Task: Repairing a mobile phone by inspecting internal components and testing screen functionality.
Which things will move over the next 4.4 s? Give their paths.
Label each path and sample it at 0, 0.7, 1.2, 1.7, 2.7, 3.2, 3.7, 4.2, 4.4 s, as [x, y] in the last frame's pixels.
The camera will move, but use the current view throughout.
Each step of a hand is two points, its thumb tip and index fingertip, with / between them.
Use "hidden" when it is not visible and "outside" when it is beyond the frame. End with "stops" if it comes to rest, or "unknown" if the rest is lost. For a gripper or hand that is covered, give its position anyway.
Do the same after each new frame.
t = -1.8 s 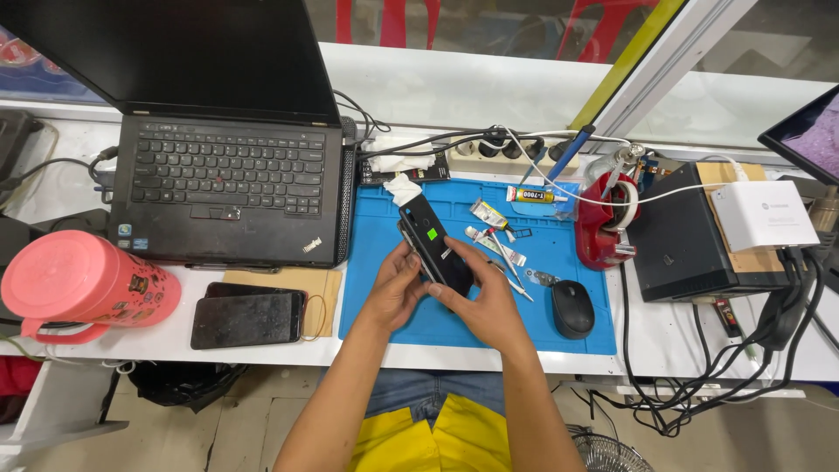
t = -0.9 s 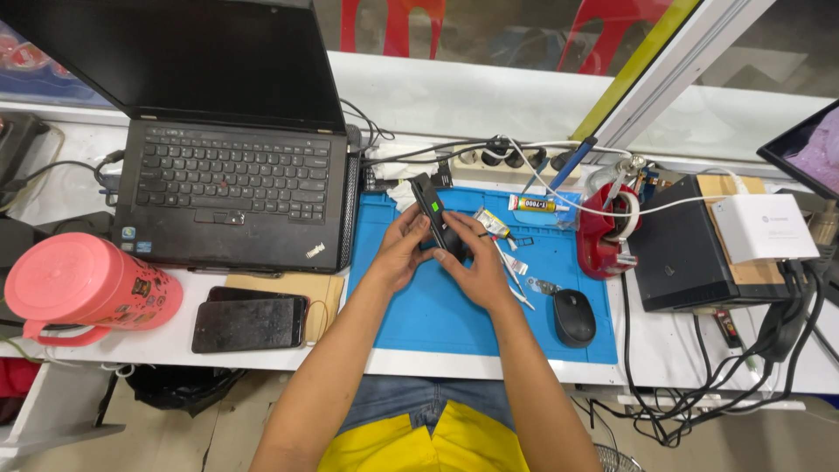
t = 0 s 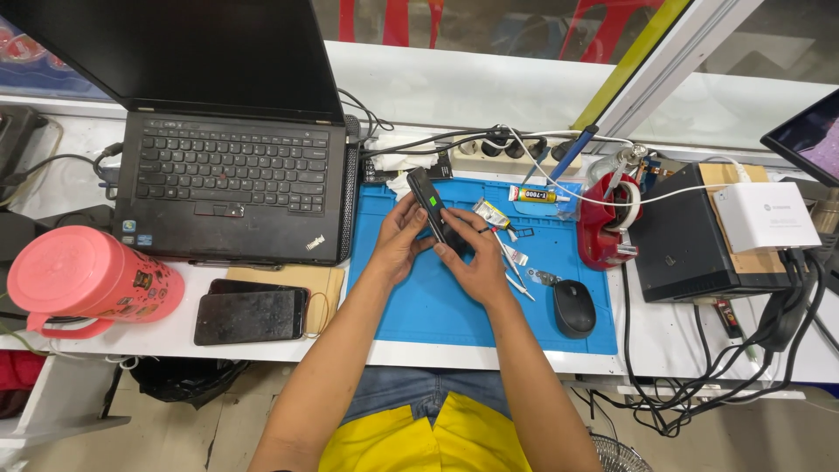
black phone with green sticker: [435, 211] [422, 204] [431, 213] [431, 220] [442, 240] [450, 248] [439, 241] [417, 220] [404, 216]
left hand: [427, 209]/[425, 190] [414, 202]/[410, 186] [429, 212]/[424, 186] [417, 212]/[432, 203] [427, 220]/[449, 215] [435, 230]/[454, 227] [422, 217]/[441, 210] [394, 204]/[408, 189] [384, 199]/[399, 185]
right hand: [435, 242]/[441, 210] [432, 242]/[433, 224] [440, 238]/[440, 228] [422, 247]/[428, 236] [460, 197]/[451, 195] [441, 202]/[437, 205] [453, 197]/[442, 199] [436, 231]/[427, 240] [433, 241]/[426, 258]

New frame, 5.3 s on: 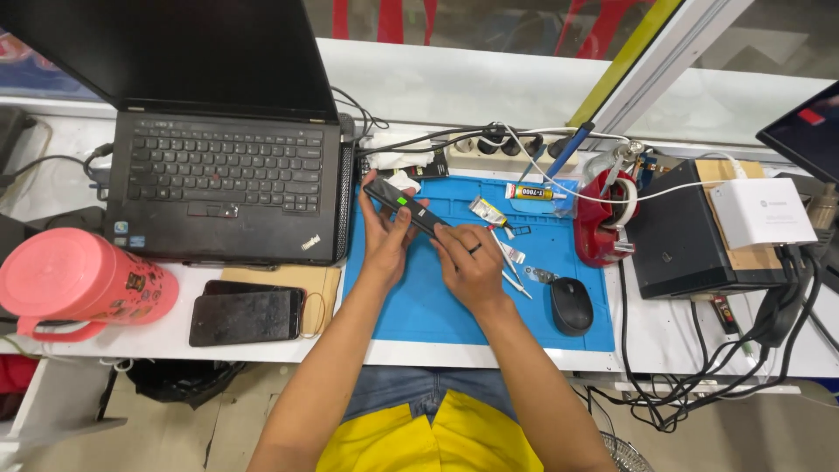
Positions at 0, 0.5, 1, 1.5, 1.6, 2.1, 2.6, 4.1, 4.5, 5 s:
black phone with green sticker: [406, 208] [411, 202] [418, 202] [417, 195] [413, 195] [408, 201] [410, 201] [413, 220] [422, 233] [430, 233]
left hand: [408, 201]/[371, 169] [424, 211]/[386, 169] [433, 217]/[398, 173] [436, 223]/[410, 179] [431, 221]/[406, 179] [412, 206]/[378, 171] [394, 201]/[386, 172] [418, 222]/[413, 196] [427, 233]/[423, 204] [438, 236]/[439, 214]
right hand: [434, 232]/[433, 222] [432, 215]/[432, 213] [425, 209]/[425, 202] [421, 200]/[420, 196] [419, 202]/[416, 193] [439, 216]/[437, 215] [444, 225]/[436, 223] [430, 220]/[430, 229] [434, 208]/[435, 218] [441, 206]/[441, 209]

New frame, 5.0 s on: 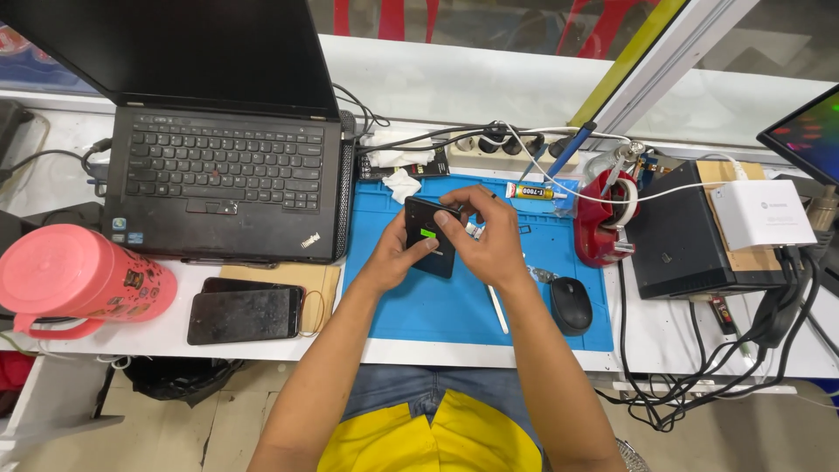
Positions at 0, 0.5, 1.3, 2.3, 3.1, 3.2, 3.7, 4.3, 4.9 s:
black phone with green sticker: [429, 237] [440, 247] [412, 201] [405, 196] [398, 204] [401, 201] [428, 226] stops
left hand: [437, 241]/[438, 219] [452, 251]/[456, 234] [398, 203]/[409, 192] [415, 209]/[411, 181] [421, 219]/[389, 179] [422, 220]/[390, 180] [429, 229]/[416, 192] [447, 239]/[409, 185] [447, 239]/[407, 188]
right hand: [440, 211]/[440, 214] [436, 215]/[436, 223] [442, 236]/[451, 215] [427, 244]/[428, 246] [420, 233]/[420, 228] [423, 233]/[421, 233] [451, 241]/[445, 222] [444, 247]/[439, 228] [433, 257]/[432, 237]

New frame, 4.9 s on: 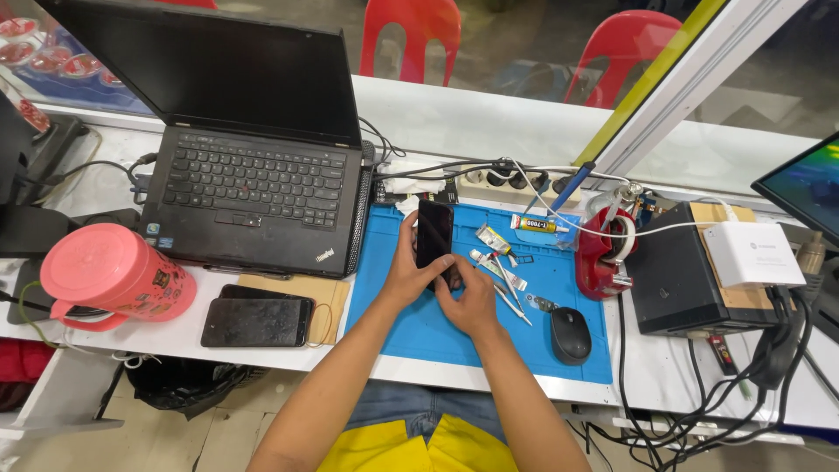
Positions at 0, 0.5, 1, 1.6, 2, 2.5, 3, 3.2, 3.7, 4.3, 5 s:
black phone with green sticker: [435, 240] [435, 235] [434, 232] [427, 229] [404, 237] [413, 250] [438, 248] [434, 251] [434, 261] stops
left hand: [453, 257]/[419, 210] [436, 246]/[412, 206] [431, 244]/[418, 209] [425, 239]/[409, 203] [397, 249]/[383, 213] [416, 260]/[392, 218] [435, 262]/[410, 218] [430, 268]/[412, 221] [432, 274]/[413, 225] stops
right hand: [440, 275]/[439, 256] [443, 265]/[443, 259] [447, 260]/[454, 252] [457, 260]/[458, 246] [469, 269]/[456, 249] [462, 273]/[451, 254] [456, 262]/[454, 262] [452, 262]/[452, 260] [447, 259]/[456, 247] [446, 261]/[456, 245] [449, 260]/[461, 241]

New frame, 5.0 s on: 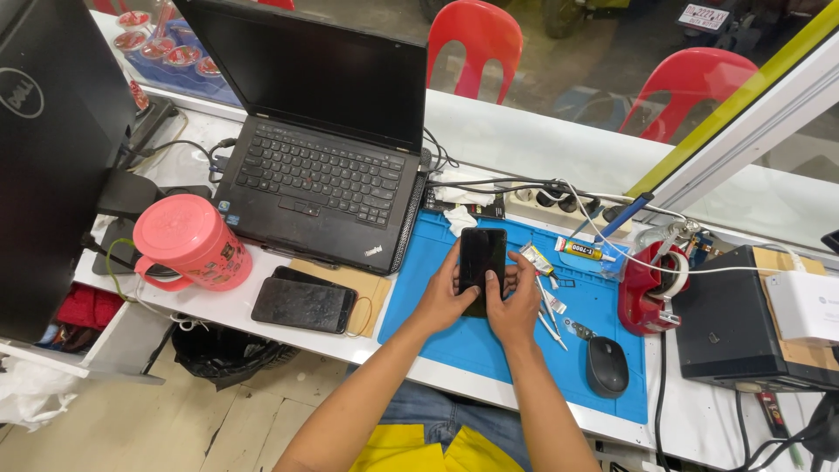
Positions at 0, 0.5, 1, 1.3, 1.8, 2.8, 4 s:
black phone with green sticker: [481, 269] [474, 260] [473, 263] [477, 267] [479, 270] [331, 250] [264, 337]
left hand: [478, 289]/[466, 233] [474, 275]/[453, 228] [482, 253]/[469, 228] [480, 255]/[469, 249] [467, 257]/[473, 255] [327, 248]/[313, 232] [270, 331]/[250, 320]
right hand: [495, 272]/[510, 255] [485, 275]/[486, 270] [488, 271]/[488, 274] [495, 272]/[493, 272] [493, 277]/[498, 266] [450, 294]/[451, 286] [318, 346]/[329, 298]

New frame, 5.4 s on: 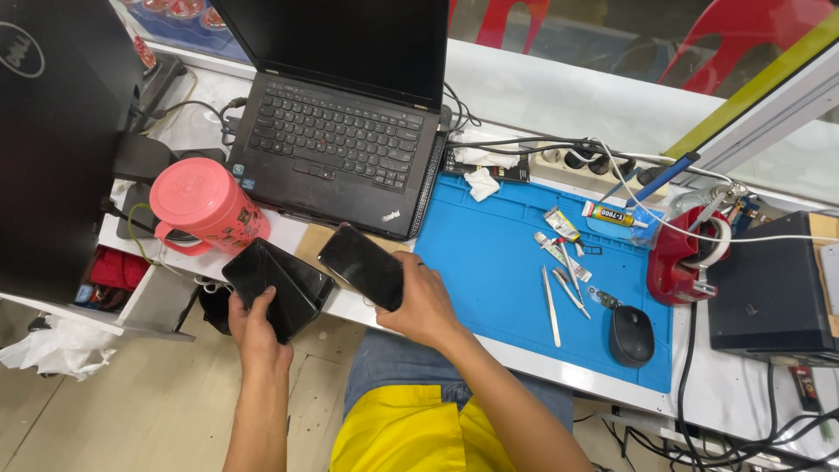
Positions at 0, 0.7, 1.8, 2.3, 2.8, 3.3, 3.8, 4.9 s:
black phone with green sticker: [269, 288] [310, 263] [322, 269] stops
red-edged phone: [362, 266] [558, 261] [540, 219] [545, 217] [563, 209] [581, 207] [601, 221] [605, 232]
left hand: [275, 282]/[256, 272] [308, 259]/[281, 240] [509, 218]/[488, 181] [504, 218]/[483, 177] [516, 226]/[494, 174] [518, 243]/[508, 173] [519, 267]/[527, 186] [524, 234]/[532, 192]
right hand: [383, 309]/[392, 256] [482, 290]/[528, 256] [503, 253]/[506, 237] [508, 259]/[510, 242] [508, 256]/[516, 244] [509, 257]/[515, 253] [520, 257]/[526, 257] [544, 254]/[551, 249]

